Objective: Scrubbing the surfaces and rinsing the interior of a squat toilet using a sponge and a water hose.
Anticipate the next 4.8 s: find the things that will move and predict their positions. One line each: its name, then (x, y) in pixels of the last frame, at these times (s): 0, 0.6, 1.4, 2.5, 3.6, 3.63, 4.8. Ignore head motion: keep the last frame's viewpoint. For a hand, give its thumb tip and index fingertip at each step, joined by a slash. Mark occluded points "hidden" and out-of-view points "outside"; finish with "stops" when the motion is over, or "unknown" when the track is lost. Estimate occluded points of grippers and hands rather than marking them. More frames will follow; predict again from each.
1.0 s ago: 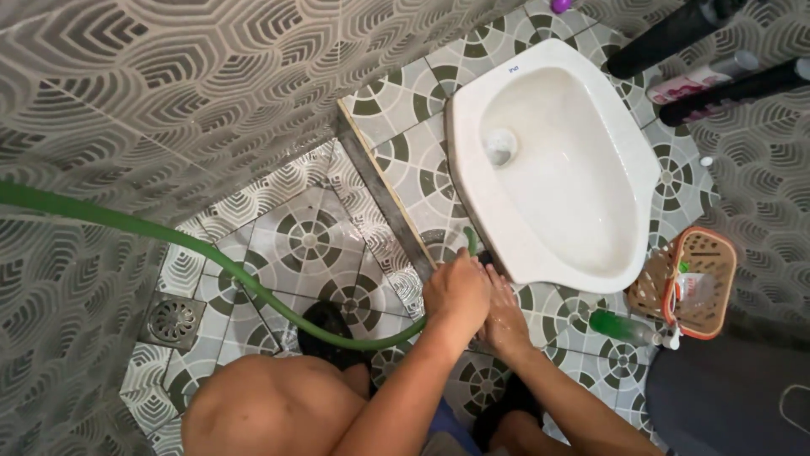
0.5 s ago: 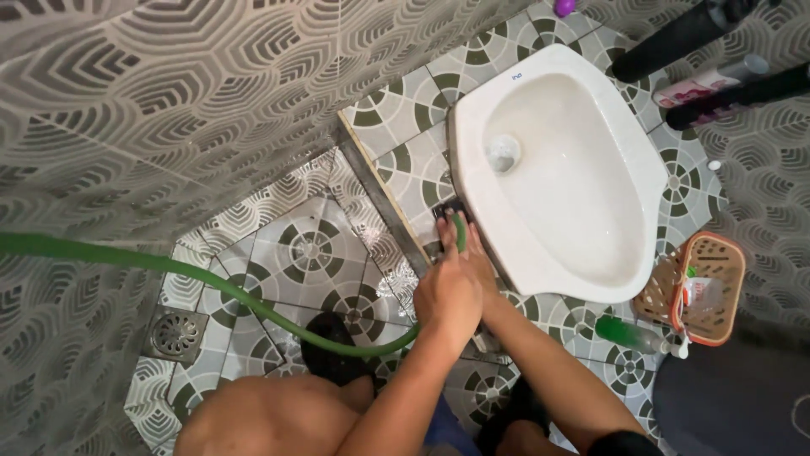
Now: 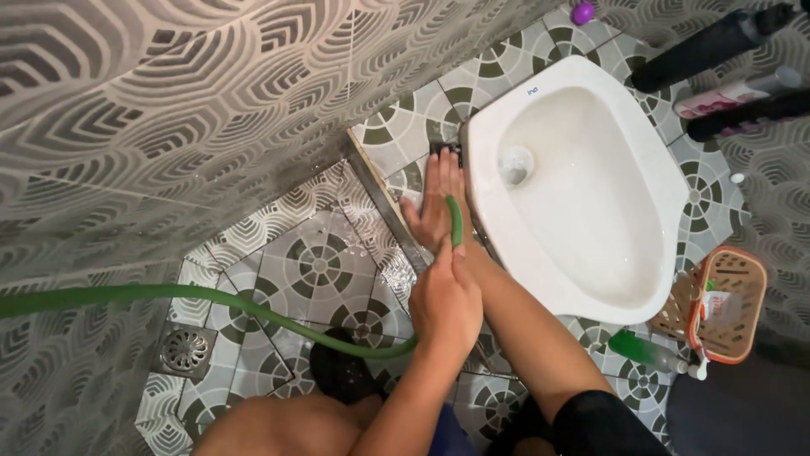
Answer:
green water hose: (251, 307) (242, 307) (241, 316) (247, 295) (245, 354) (249, 356) (306, 379)
black scrubbing sponge: (445, 155) (440, 153) (471, 248) (442, 154) (432, 227) (432, 228) (505, 318)
left hand: (461, 253)/(459, 237) (460, 253)/(458, 238) (464, 264)/(460, 250) (460, 245)/(454, 229) (452, 302)/(453, 281) (453, 307)/(453, 285) (500, 354)/(494, 333)
right hand: (403, 200)/(437, 156) (404, 203)/(434, 155) (444, 303)/(460, 257) (406, 202)/(435, 155) (415, 275)/(421, 233) (416, 278)/(422, 239) (501, 359)/(495, 329)

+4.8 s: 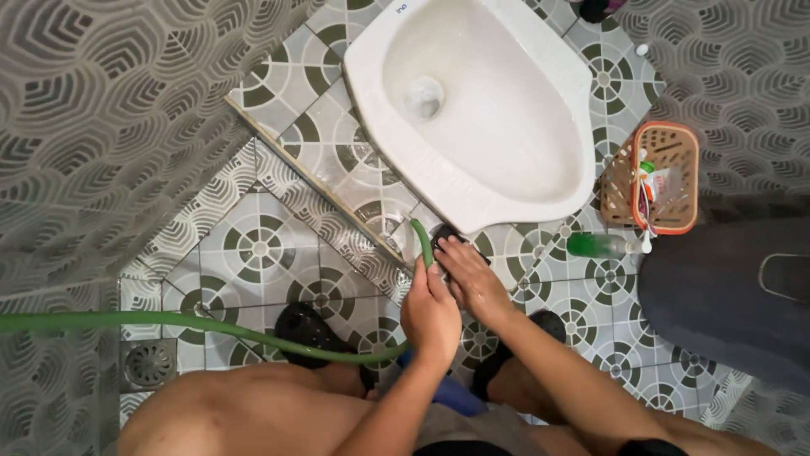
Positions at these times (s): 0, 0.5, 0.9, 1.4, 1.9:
black scrubbing sponge: (447, 238) (418, 209) (437, 229) (448, 239) (372, 167)
left hand: (435, 266)/(431, 250) (437, 264)/(427, 249) (437, 265)/(427, 249) (437, 264)/(431, 248) (416, 254)/(406, 238)
right hand: (454, 278)/(439, 250) (421, 254)/(407, 221) (432, 265)/(425, 237) (452, 281)/(440, 251) (378, 205)/(363, 174)

